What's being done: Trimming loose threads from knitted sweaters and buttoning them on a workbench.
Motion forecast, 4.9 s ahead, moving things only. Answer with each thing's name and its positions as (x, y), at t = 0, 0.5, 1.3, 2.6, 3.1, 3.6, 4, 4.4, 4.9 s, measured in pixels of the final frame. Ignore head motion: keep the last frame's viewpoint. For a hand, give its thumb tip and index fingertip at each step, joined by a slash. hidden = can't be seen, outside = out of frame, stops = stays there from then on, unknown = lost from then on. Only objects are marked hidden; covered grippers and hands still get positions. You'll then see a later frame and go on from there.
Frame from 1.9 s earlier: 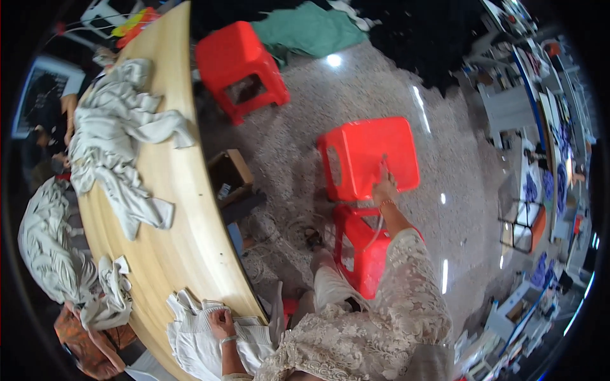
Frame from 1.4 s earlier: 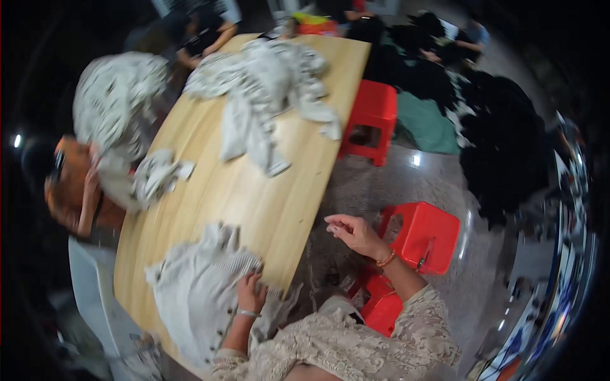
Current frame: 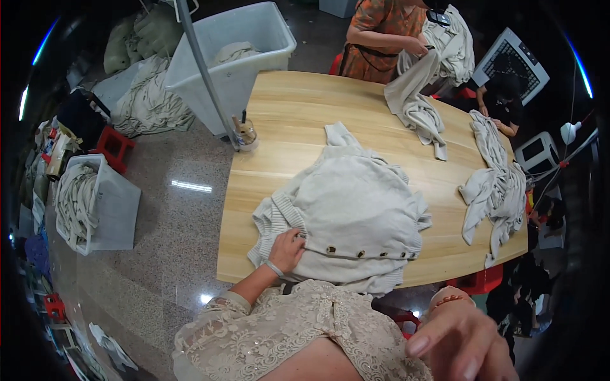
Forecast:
light grey buttoned knit cardigan: (348, 217) (348, 217) (348, 217) (340, 220) (334, 227) (334, 225) (336, 225) (338, 219) (340, 211)
left hand: (302, 251)/(302, 242) (294, 252)/(294, 246) (284, 246)/(291, 228) (260, 214)/(267, 204) (256, 255)/(249, 242) (254, 245)/(252, 240) (281, 233)/(277, 230) (280, 239)/(280, 236) (282, 212)/(282, 212)

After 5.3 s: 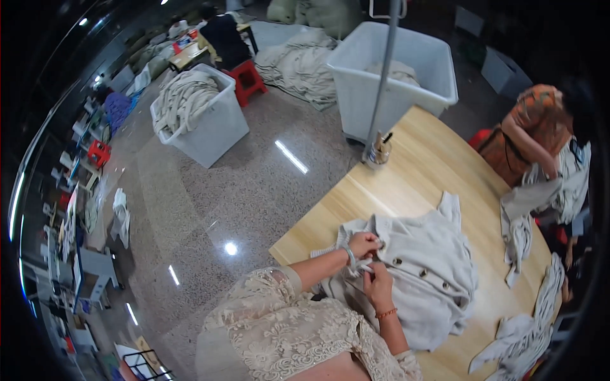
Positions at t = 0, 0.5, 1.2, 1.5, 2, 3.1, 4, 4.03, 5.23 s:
light grey buttoned knit cardigan: (415, 274) (412, 271) (411, 274) (403, 270) (416, 272) (431, 275) (442, 288) (441, 287) (440, 282)
left hand: (380, 243)/(378, 243) (377, 258)/(374, 258) (370, 262)/(374, 258) (365, 256)/(367, 256) (363, 263)/(367, 263) (369, 272)/(380, 269) (378, 269)/(388, 265) (379, 269)/(388, 266) (408, 273)/(416, 266)
right hand: (366, 272)/(368, 268) (378, 269)/(383, 255) (381, 272)/(380, 260) (380, 271)/(375, 260) (377, 275)/(372, 266) (383, 282)/(387, 279) (385, 279)/(391, 272) (386, 280)/(391, 273) (410, 295)/(412, 293)

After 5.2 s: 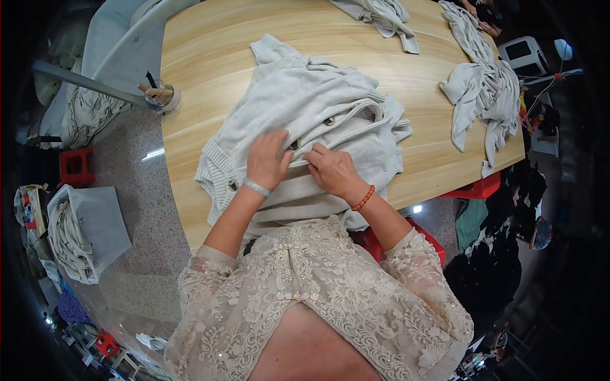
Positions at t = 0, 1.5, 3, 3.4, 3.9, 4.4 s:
left hand: (287, 151)/(285, 138) (294, 143)/(290, 151) (289, 157)/(292, 155) (289, 154)/(292, 155) (290, 156)/(291, 157) (317, 138)/(317, 119)
right hand: (312, 164)/(312, 161) (307, 161)/(304, 148) (316, 159)/(309, 155) (314, 162)/(310, 156) (311, 163)/(309, 157) (337, 152)/(334, 146)

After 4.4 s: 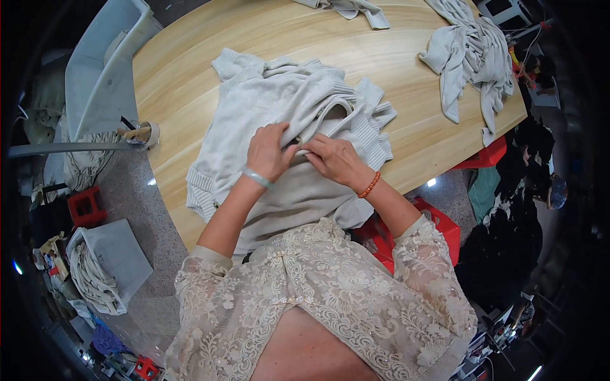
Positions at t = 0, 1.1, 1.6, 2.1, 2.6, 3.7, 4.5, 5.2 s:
light grey buttoned knit cardigan: (286, 148) (289, 150) (287, 151) (287, 155) (288, 155) (292, 150) (293, 158) (296, 162)
left hand: (290, 146)/(285, 126) (298, 146)/(296, 147) (293, 160)/(293, 153) (288, 156)/(289, 156) (280, 159)/(274, 153) (323, 157)/(327, 145) (313, 152)/(317, 150) (309, 163)/(313, 164)
right hand: (312, 155)/(308, 150) (311, 159)/(306, 140) (307, 161)/(305, 146) (315, 156)/(309, 149) (329, 162)/(333, 157) (335, 159)/(334, 143) (339, 163)/(330, 153) (335, 171)/(325, 165)

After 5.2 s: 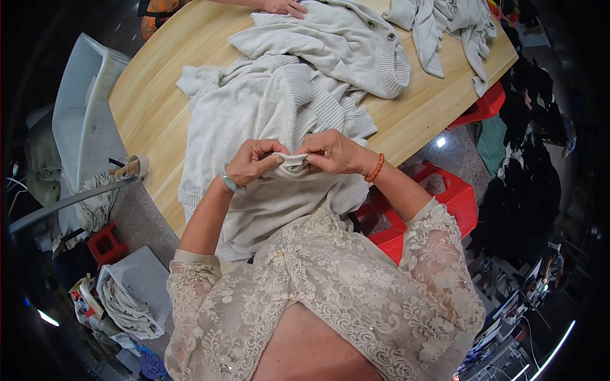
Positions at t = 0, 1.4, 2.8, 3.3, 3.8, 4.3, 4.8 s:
light grey buttoned knit cardigan: (269, 160) (273, 156) (272, 147) (270, 155) stops
left hand: (282, 158)/(288, 158) (275, 153)/(273, 147) (305, 148)/(304, 146) (288, 160)/(294, 153) (301, 155)/(304, 151) (301, 155)/(303, 152) (299, 152)/(301, 147)
right hand: (311, 159)/(299, 156) (326, 162)/(327, 156) (312, 164)/(313, 145) (314, 162)/(307, 155) (325, 162)/(315, 153) (321, 162)/(314, 149) (320, 162)/(311, 149)

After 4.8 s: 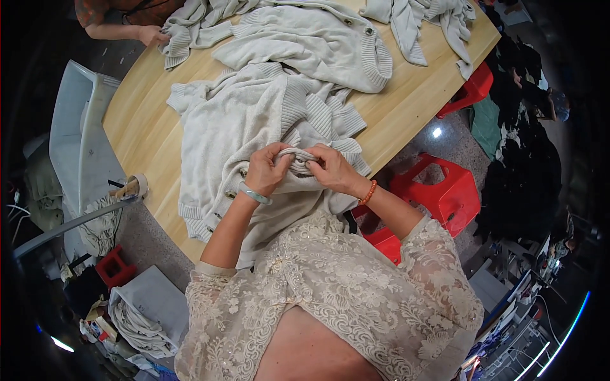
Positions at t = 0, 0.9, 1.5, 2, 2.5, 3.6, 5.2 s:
light grey buttoned knit cardigan: (264, 164) (264, 164) (261, 165) (259, 175) (216, 195) (77, 115) hidden
light grey buttoned knit cardigan: hidden hidden hidden hidden hidden (236, 168) (251, 167)
left hand: (291, 156)/(292, 151) (290, 157)/(292, 153) (286, 157)/(290, 155) (286, 186)/(272, 153) (297, 240)/(283, 212) (34, 144)/(33, 133) (229, 242)/(216, 233)
right hand: (312, 164)/(302, 152) (306, 164)/(298, 156) (311, 163)/(300, 157) (308, 140)/(304, 147) (287, 196)/(255, 162) (298, 108)/(294, 95) (310, 121)/(316, 103)

